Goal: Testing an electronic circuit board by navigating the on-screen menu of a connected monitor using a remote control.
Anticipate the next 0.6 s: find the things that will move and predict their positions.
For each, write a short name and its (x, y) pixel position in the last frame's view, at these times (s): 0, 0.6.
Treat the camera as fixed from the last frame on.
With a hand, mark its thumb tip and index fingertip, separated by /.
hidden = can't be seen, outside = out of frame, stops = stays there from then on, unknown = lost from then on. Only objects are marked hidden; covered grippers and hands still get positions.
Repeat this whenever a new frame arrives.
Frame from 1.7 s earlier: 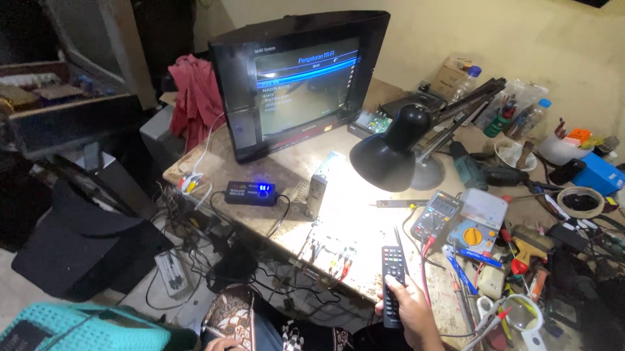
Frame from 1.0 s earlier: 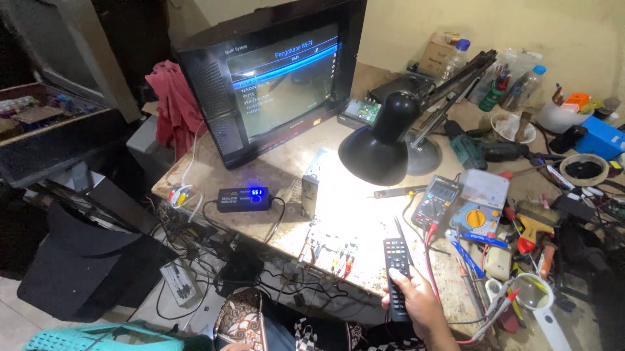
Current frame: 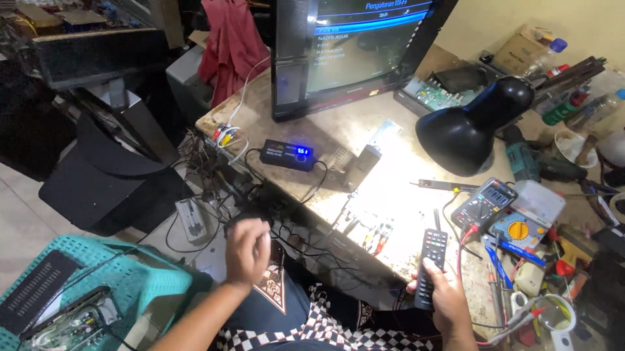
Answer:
left hand: (264, 235)/(267, 225) (216, 152)/(207, 145)

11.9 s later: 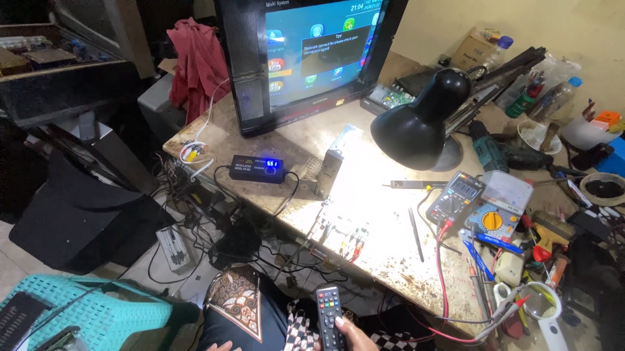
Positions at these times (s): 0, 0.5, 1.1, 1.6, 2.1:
black remote control: (331, 322) (340, 319) (339, 329) (338, 333) (343, 331)
right hand: (339, 317)/(323, 318) (348, 311)/(335, 297) (343, 314)/(329, 317) (337, 327)/(330, 319) (343, 327)/(337, 317)

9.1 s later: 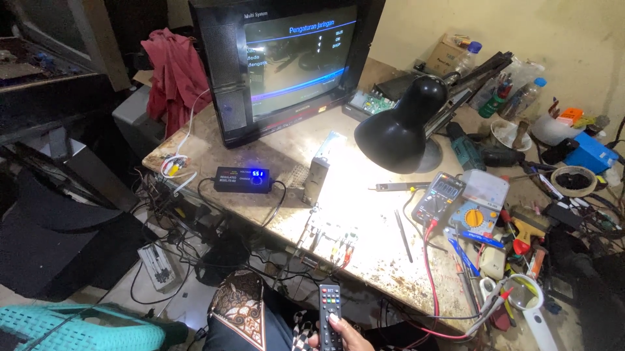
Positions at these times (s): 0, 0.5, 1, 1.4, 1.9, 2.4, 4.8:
black remote control: (330, 321) (326, 325) (325, 332) (329, 320) (321, 327) (325, 332) (321, 334)
right hand: (334, 316)/(322, 325) (331, 321)/(320, 327) (338, 319)/(313, 331) (348, 312)/(319, 308) (328, 318)/(312, 313) (327, 315)/(315, 319) (319, 329)/(312, 325)

